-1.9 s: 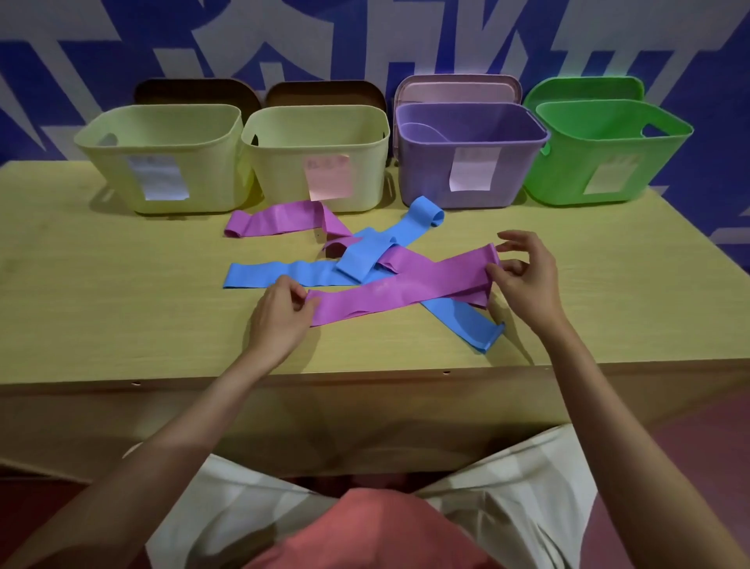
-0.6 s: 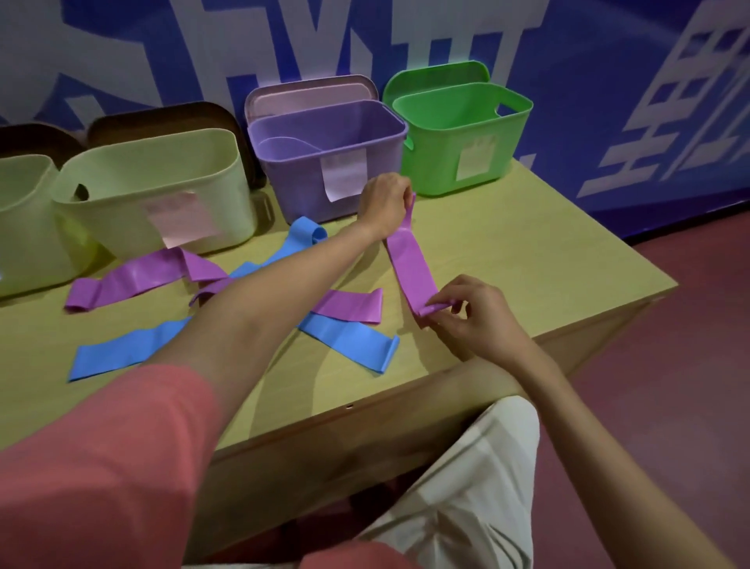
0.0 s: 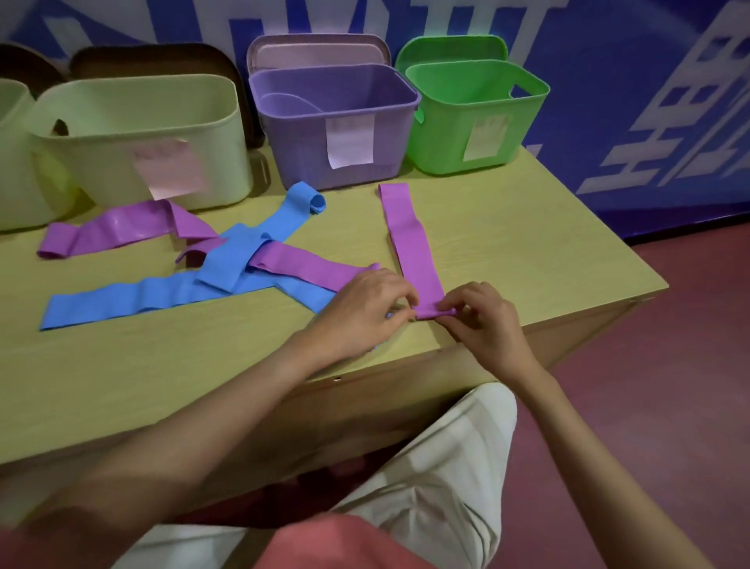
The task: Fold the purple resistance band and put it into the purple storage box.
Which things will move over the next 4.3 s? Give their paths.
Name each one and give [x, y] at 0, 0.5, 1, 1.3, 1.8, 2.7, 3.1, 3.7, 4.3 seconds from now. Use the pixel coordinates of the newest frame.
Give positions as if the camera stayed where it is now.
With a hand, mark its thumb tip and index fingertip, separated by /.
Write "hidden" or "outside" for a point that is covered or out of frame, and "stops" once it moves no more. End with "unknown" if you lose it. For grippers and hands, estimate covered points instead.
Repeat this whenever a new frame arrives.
left hand: [411, 307]/[411, 302] [419, 322]/[415, 323] [415, 324]/[413, 325] [402, 324]/[403, 326] [404, 325]/[405, 318] [415, 322]/[411, 287] [400, 312]/[400, 308] [412, 307]/[404, 310] [419, 294]/[416, 291]
right hand: [439, 318]/[440, 308] [442, 321]/[442, 316] [446, 319]/[442, 313] [446, 314]/[441, 308] [442, 319]/[442, 312] [437, 309]/[441, 304] [436, 306]/[436, 303] [439, 298]/[441, 299] [433, 293]/[434, 290]

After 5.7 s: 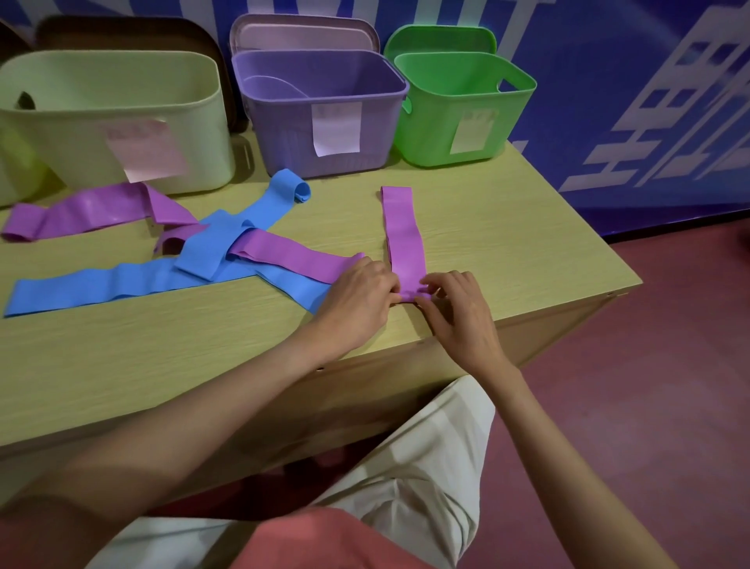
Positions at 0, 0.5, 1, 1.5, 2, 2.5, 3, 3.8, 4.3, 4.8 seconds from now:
purple resistance band: [405, 244] [403, 241] [405, 279] [362, 313] [278, 290] [271, 288] [260, 288] [254, 289] [250, 289] [244, 285]
left hand: [401, 289]/[395, 288] [402, 285]/[395, 282] [383, 262]/[395, 274] [315, 217]/[334, 243] [242, 214]/[233, 274] [226, 209]/[229, 285] [222, 224]/[193, 272] [219, 243]/[212, 283] [203, 230]/[199, 296] [216, 230]/[205, 284]
right hand: [416, 296]/[421, 285] [420, 287]/[421, 283] [413, 266]/[415, 256] [351, 238]/[371, 239] [269, 250]/[272, 227] [251, 247]/[272, 252] [251, 251]/[250, 228] [239, 249]/[243, 238] [249, 253]/[236, 250] [237, 255]/[236, 216]

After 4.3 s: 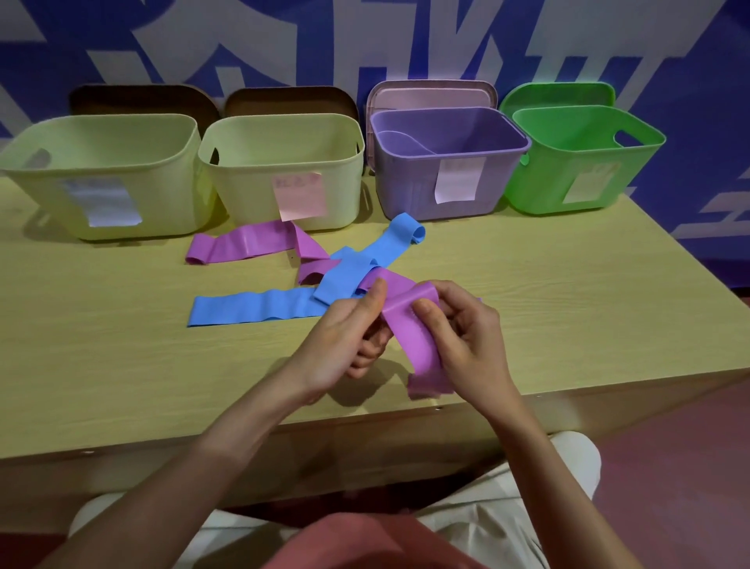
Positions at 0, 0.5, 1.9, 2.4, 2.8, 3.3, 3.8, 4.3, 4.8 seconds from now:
purple resistance band: [415, 333] [408, 329] [406, 315] [404, 314] [403, 316] [404, 310] [405, 308] [400, 291] [395, 289]
left hand: [387, 280]/[373, 335] [389, 279]/[375, 324] [380, 266]/[376, 322] [377, 268]/[366, 317] [383, 273]/[367, 327] [370, 276]/[358, 321] [377, 277]/[371, 331] [371, 275]/[366, 306] [367, 270]/[367, 321]
right hand: [412, 300]/[404, 297] [406, 302]/[404, 267] [408, 288]/[403, 280] [402, 295]/[401, 254] [400, 300]/[399, 291] [402, 303]/[403, 268] [401, 297]/[400, 285] [402, 297]/[415, 257] [400, 287]/[396, 256]

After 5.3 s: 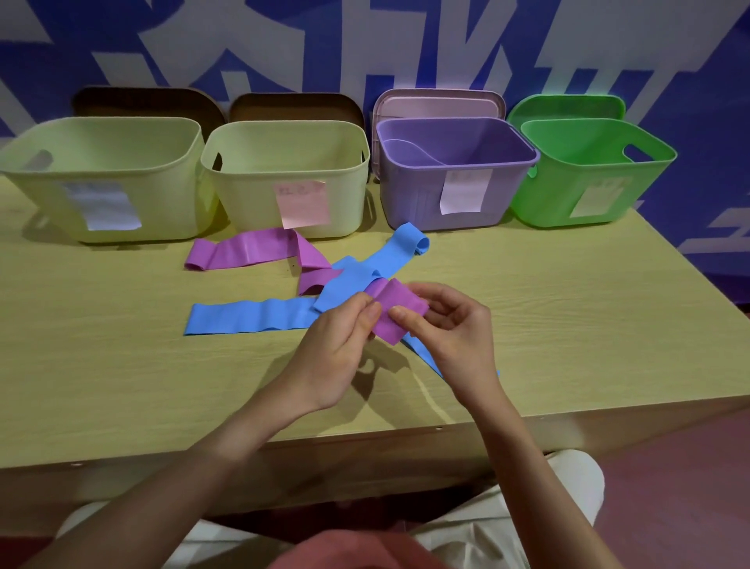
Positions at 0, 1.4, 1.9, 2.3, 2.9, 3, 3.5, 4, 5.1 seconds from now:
purple resistance band: [396, 310] [406, 297] [429, 291] [436, 247] [458, 135] [461, 139] [464, 184] [463, 190] hidden
left hand: [379, 304]/[370, 331] [392, 305]/[399, 294] [427, 301]/[432, 278] [434, 260]/[440, 236] [456, 139]/[453, 132] [458, 143]/[458, 140] [458, 180]/[464, 175] [461, 191]/[458, 186] [450, 148]/[452, 151]
right hand: [388, 312]/[400, 288] [420, 299]/[422, 278] [442, 288]/[441, 275] [451, 246]/[450, 229] [509, 156]/[511, 145] [506, 158]/[506, 148] [511, 154]/[505, 153] [511, 155]/[503, 160] [472, 258]/[484, 234]

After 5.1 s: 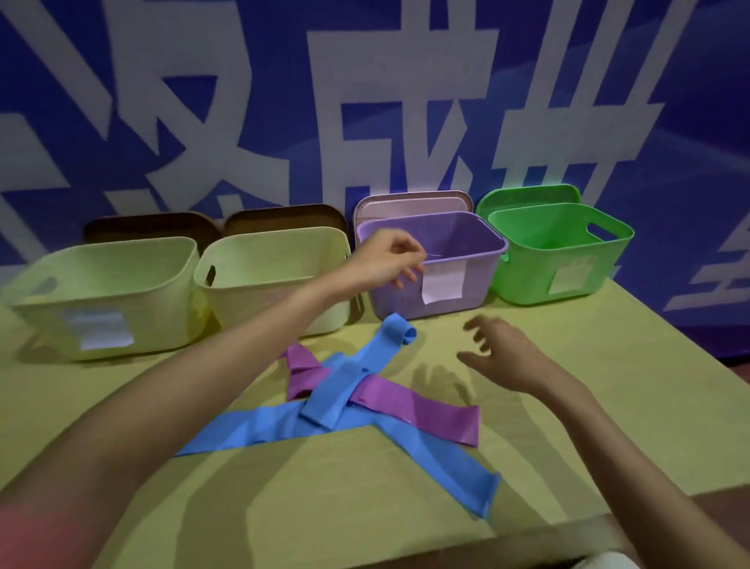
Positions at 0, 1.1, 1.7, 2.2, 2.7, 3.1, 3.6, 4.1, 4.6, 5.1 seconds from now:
purple resistance band: [393, 400] [326, 294] [324, 300] [423, 358] [508, 388] [506, 378] [510, 394] [508, 394] [509, 401] [508, 401]
left hand: [421, 252]/[423, 253] [309, 324]/[320, 304] [322, 367]/[326, 338] [366, 402]/[356, 419] [500, 492]/[507, 469] [515, 455]/[512, 443] [514, 460]/[512, 452] [515, 456]/[506, 455] [512, 473]/[504, 475] [510, 476]/[503, 479]
right hand: [457, 349]/[466, 323] [347, 222]/[339, 204] [388, 196]/[388, 179] [495, 288]/[499, 283] [521, 316]/[531, 318] [504, 311]/[509, 308] [544, 363]/[536, 352] [527, 463]/[529, 457] [530, 479]/[525, 470] [531, 472]/[524, 466]

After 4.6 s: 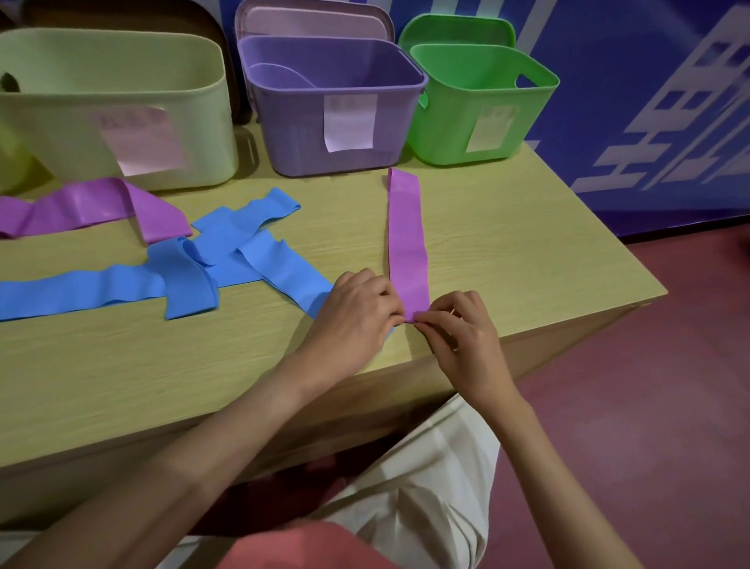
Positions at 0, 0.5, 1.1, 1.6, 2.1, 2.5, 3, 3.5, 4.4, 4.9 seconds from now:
purple resistance band: [408, 245] [407, 245] [407, 243] [407, 243] [407, 241] [406, 240] [406, 237] [407, 233] [383, 221] [230, 292]
left hand: [404, 314]/[397, 317] [402, 317]/[396, 320] [391, 303]/[396, 307] [392, 303]/[394, 302] [407, 309]/[401, 310] [399, 304]/[391, 313] [382, 299]/[388, 313] [404, 293]/[395, 290] [355, 135]/[372, 142] [187, 188]/[199, 202]
right hand: [421, 319]/[418, 312] [423, 313]/[418, 309] [421, 310]/[425, 310] [424, 315]/[425, 313] [425, 307]/[422, 301] [428, 309]/[421, 288] [427, 304]/[420, 292] [428, 300]/[421, 280] [401, 145]/[414, 126] [235, 211]/[243, 198]

